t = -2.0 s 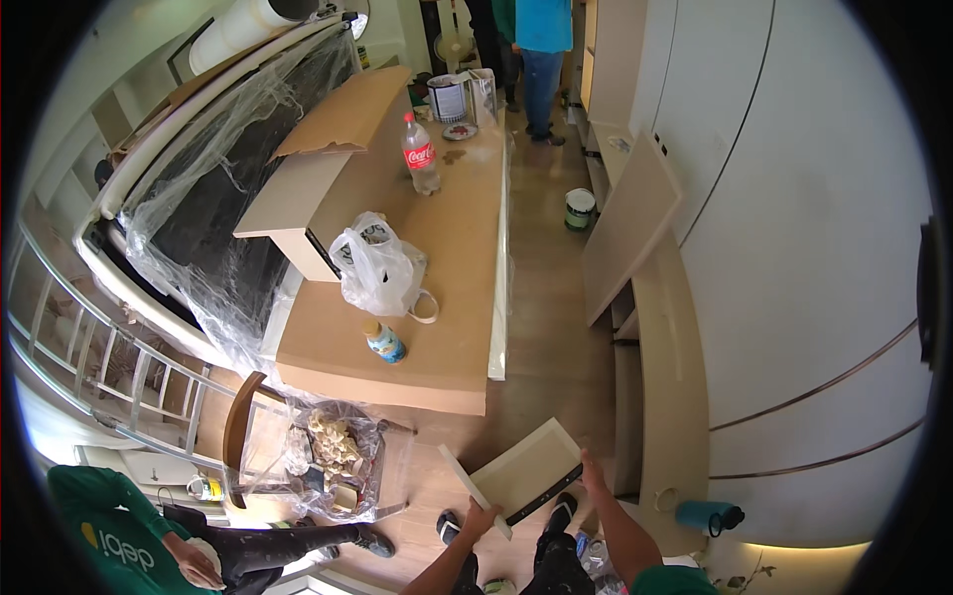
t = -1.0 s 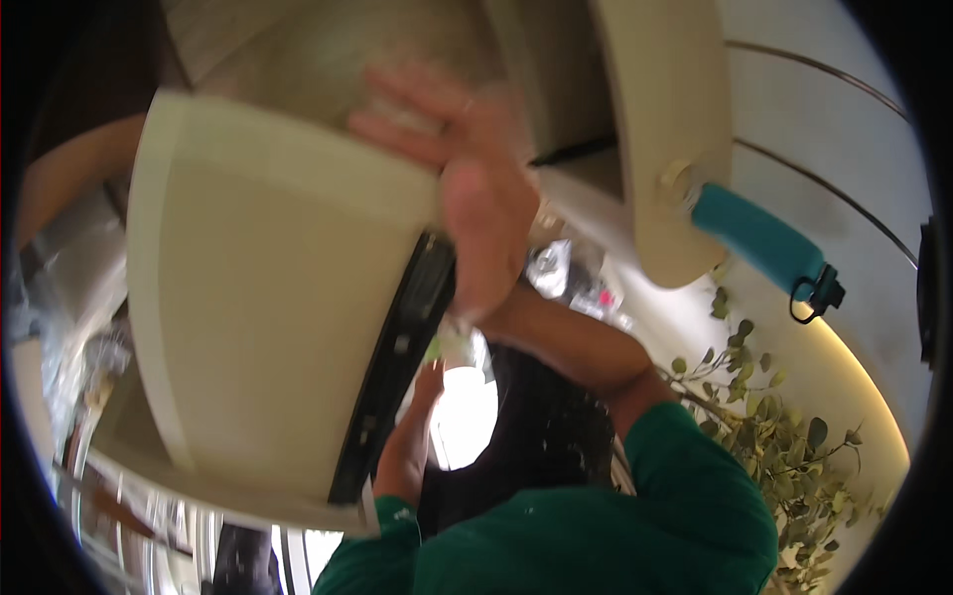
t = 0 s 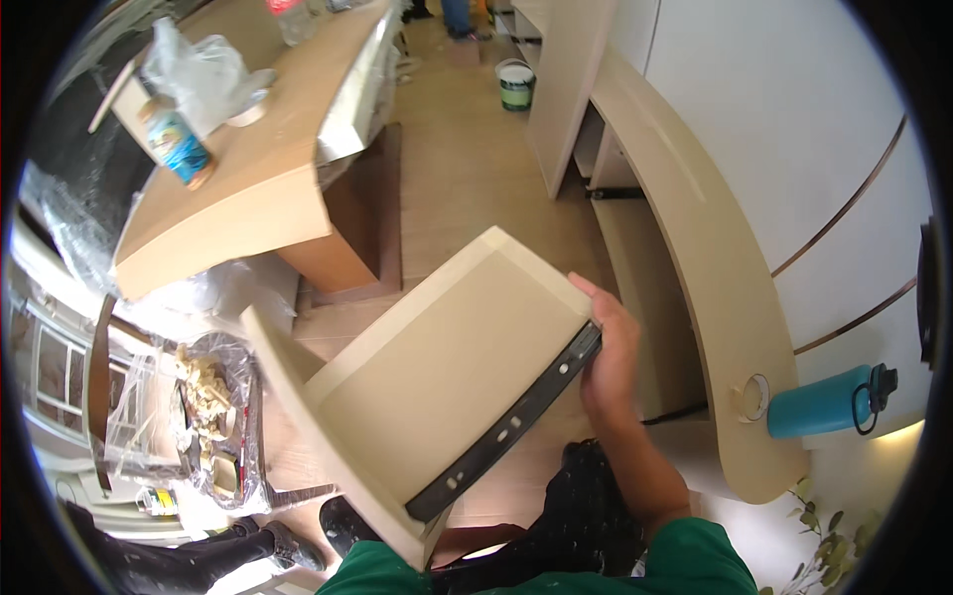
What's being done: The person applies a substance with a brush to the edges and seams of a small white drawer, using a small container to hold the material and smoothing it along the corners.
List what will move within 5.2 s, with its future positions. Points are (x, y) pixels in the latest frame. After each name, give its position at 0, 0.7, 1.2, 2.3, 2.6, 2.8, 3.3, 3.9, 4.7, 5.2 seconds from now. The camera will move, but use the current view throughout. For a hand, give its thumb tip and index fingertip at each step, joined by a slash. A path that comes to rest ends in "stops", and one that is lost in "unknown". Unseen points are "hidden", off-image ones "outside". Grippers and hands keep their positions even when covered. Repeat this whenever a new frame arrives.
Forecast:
small square container of beige paint: (225, 475) (225, 475) (225, 475) (216, 478) (232, 529) (292, 575) outside (510, 572) (527, 545) (563, 519)
thin red-handled paintbrush: hidden (243, 440) (243, 440) (232, 445) (222, 503) (278, 566) outside (556, 562) outside (692, 582)
left hand: (522, 531)/(522, 516) (450, 540)/(452, 516) (248, 475)/(207, 462) (233, 492)/(207, 481) (256, 551)/(215, 526) outside/(262, 568) outside (417, 569)/(487, 532) (461, 525)/(541, 511) (505, 490)/(591, 493)
right hand: (598, 301)/(573, 280) (670, 315)/(665, 263) (310, 528)/(299, 517) (245, 438)/(232, 434) (251, 512)/(250, 499) (323, 581)/(321, 562) outside/(485, 565) (561, 585)/(549, 531) (654, 584)/(652, 575) (644, 553)/(627, 541)

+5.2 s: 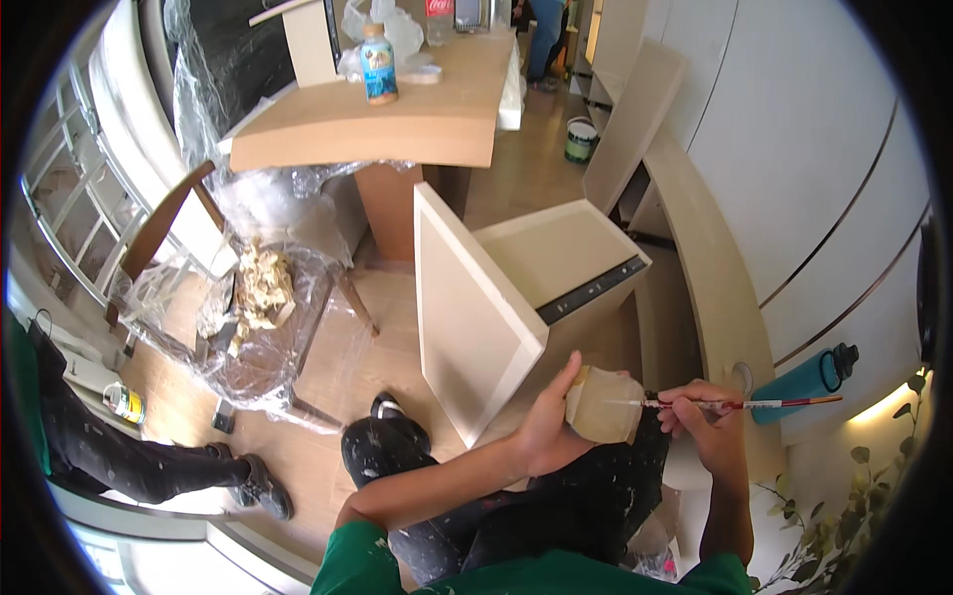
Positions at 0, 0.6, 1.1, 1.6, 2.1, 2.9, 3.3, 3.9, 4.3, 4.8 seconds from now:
small square container of beige paint: (605, 405) (611, 390) (606, 386) (602, 391) (607, 402) (614, 404) (635, 400) (628, 382) (626, 381) (622, 376)
thin red-handled paintbrush: (722, 403) (745, 402) (756, 412) (730, 418) (741, 415) (717, 438) (738, 437) (705, 461) (721, 450) (721, 447)
left hand: (575, 351)/(630, 375) (580, 331)/(638, 358) (574, 328)/(631, 351) (569, 337)/(627, 358) (582, 353)/(631, 377) (592, 367)/(638, 377) (620, 365)/(660, 369) (612, 353)/(649, 349) (607, 353)/(641, 345) (601, 348)/(637, 339)
right hand: (678, 401)/(663, 397) (707, 393)/(695, 381) (690, 393)/(682, 381) (652, 419)/(647, 410) (673, 412)/(668, 397) (660, 419)/(656, 399) (676, 422)/(671, 408) (666, 428)/(665, 410) (672, 418)/(669, 403) (684, 419)/(680, 407)

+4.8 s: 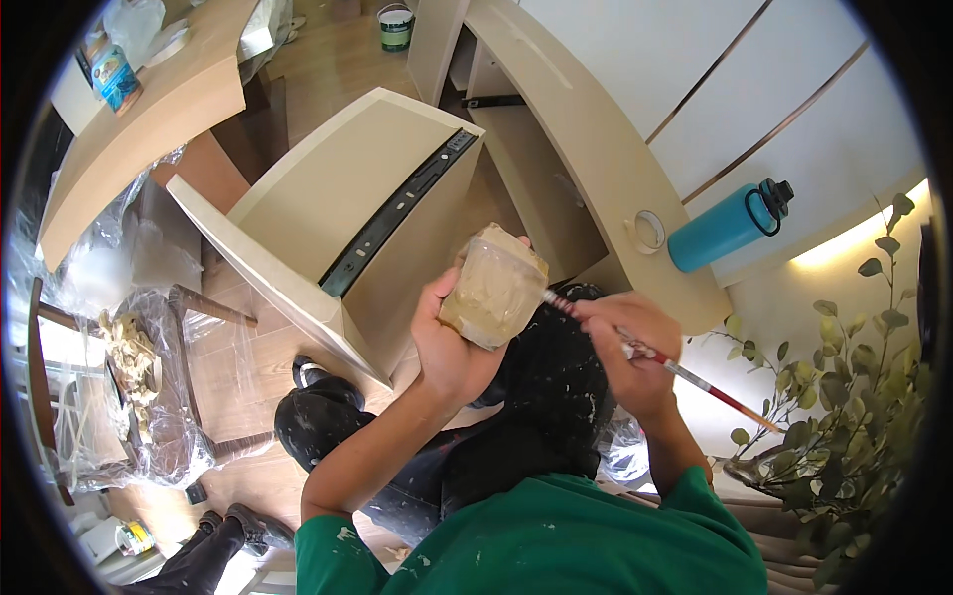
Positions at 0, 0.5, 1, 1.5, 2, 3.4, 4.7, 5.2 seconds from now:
thin red-handled paintbrush: (655, 357) (651, 353) (658, 355) (651, 355) (651, 351) (655, 363) (654, 340) (675, 348)
right hand: (594, 327)/(583, 313) (582, 325)/(570, 315) (581, 322)/(569, 308) (591, 329)/(578, 314) (583, 329)/(568, 318) (605, 346)/(592, 326) (637, 340)/(625, 322) (615, 337)/(605, 319)

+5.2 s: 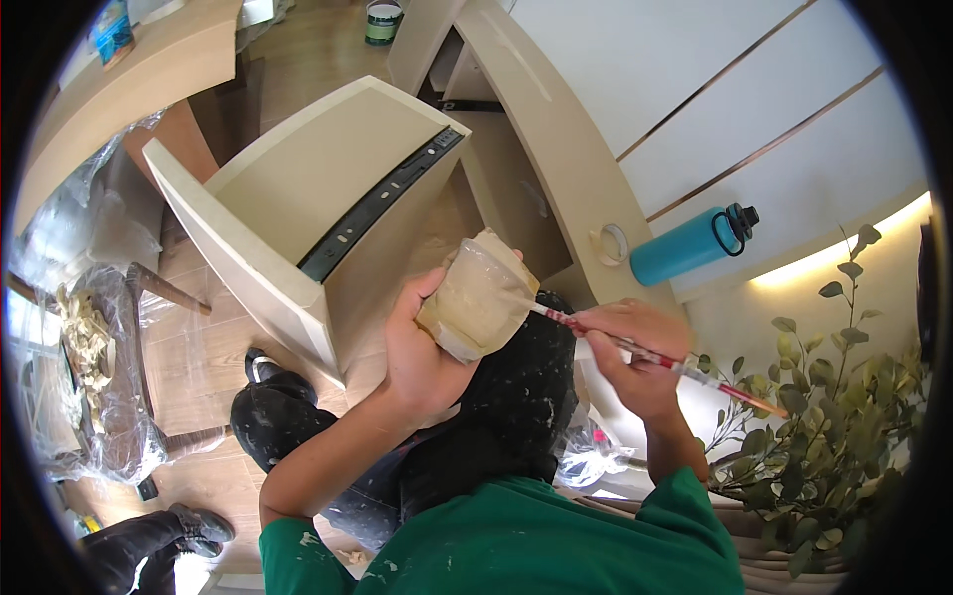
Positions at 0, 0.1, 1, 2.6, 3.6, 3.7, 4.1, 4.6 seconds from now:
small square container of beige paint: (478, 296) (478, 295) (468, 293) (128, 393) hidden hidden hidden hidden
thin red-handled paintbrush: (648, 354) (643, 368) (634, 389) (653, 290) (616, 243) (633, 254) (672, 218) (194, 291)
small bottle with blue label: (112, 33) (112, 33) (112, 33) (112, 33) (112, 33) (112, 33) hidden (86, 376)
left hand: (435, 269)/(491, 245) (437, 268)/(489, 242) (431, 271)/(485, 246) (117, 403)/(118, 401) unknown
right hand: (590, 342)/(582, 324) (578, 350)/(570, 334) (601, 379)/(594, 369) (689, 304)/(664, 281) (642, 258)/(620, 219) (656, 263)/(637, 219) (655, 247)/(633, 199) (51, 388)/(60, 209)

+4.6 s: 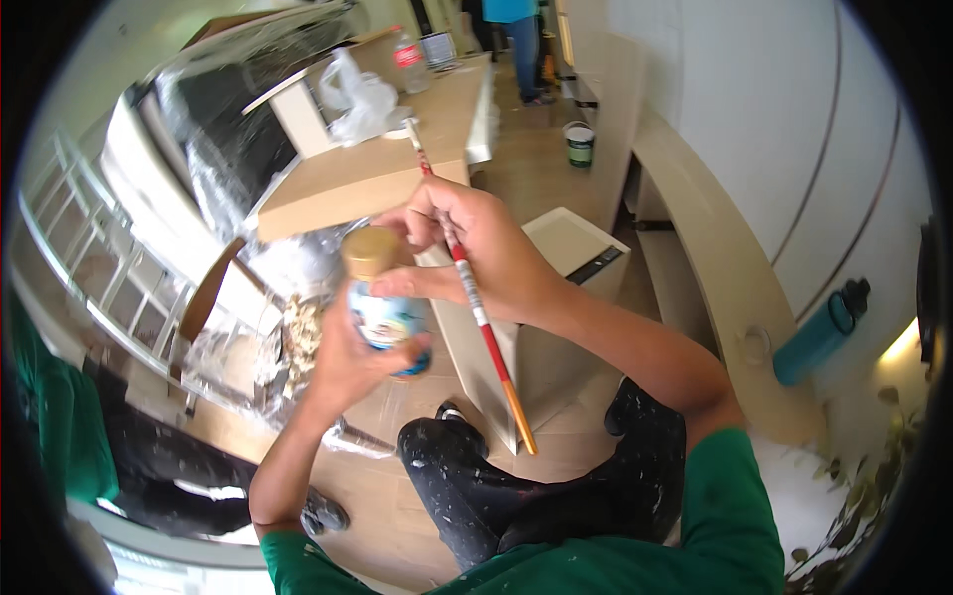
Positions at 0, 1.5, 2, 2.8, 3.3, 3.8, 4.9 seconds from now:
thin red-handled paintbrush: (469, 286) (369, 396) (352, 409) (419, 399) (421, 397) (424, 396) (429, 395)
small bottle with blue label: (387, 309) (349, 433) (342, 444) (296, 415) (299, 411) stops
gold bottle cap: (371, 250) (312, 414) (307, 423) (363, 411) (367, 408) (371, 405) (376, 403)
left hand: (421, 341)/(392, 283) (388, 457)/(361, 418) (377, 467)/(353, 431) (306, 430)/(283, 409) (309, 428)/(288, 401) stops
right hand: (388, 294)/(423, 246) (335, 425)/(347, 377) (343, 435)/(333, 401) (394, 420)/(407, 394) (400, 420)/(411, 395) (403, 417)/(415, 393) (407, 418)/(420, 392)

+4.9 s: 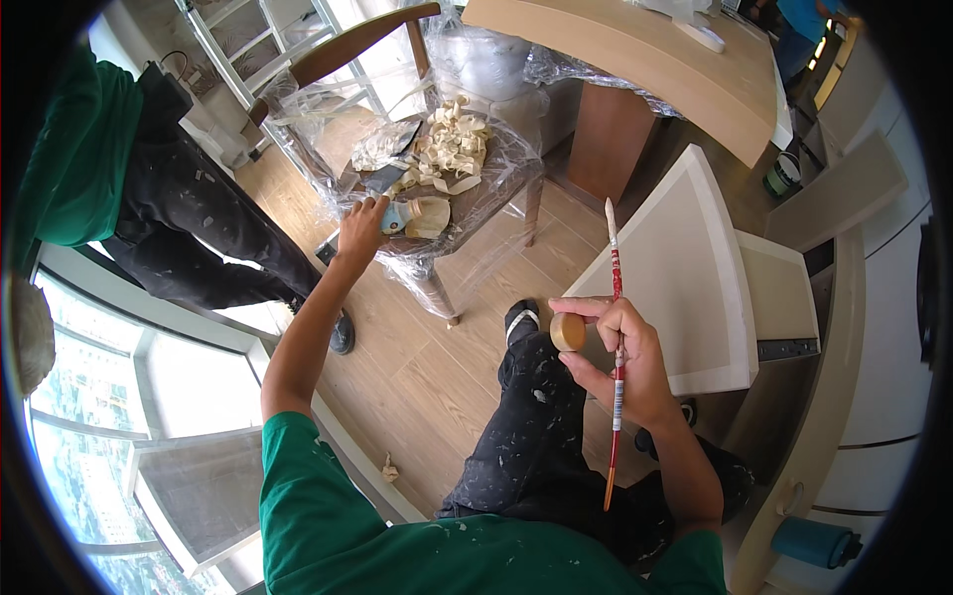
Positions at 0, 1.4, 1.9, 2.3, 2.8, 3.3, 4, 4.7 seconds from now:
thin red-handled paintbrush: (618, 353) (677, 357) (735, 388) (761, 396) (853, 358) (885, 359) (820, 442) (808, 448)
small bottle with blue label: (390, 219) (565, 342) (610, 367) (631, 365) (760, 338) (834, 172) (711, 24) (731, 33)
gold bottle cap: (567, 332) (728, 431) (778, 483) (764, 443) (893, 362) (886, 129) outside outside
left hand: (386, 237)/(385, 200) (569, 386)/(562, 308) (599, 410)/(611, 328) (631, 411)/(636, 324) (698, 366)/(724, 260) (831, 209)/(807, 141) (723, 37)/(686, 9) (591, 56)/(547, 13)
right hand: (566, 355)/(613, 343) (605, 369)/(684, 320) (669, 401)/(743, 345) (681, 400)/(762, 377) (799, 331)/(860, 320) (887, 274)/(899, 318) (827, 423)/(819, 423) (825, 423)/(817, 420)

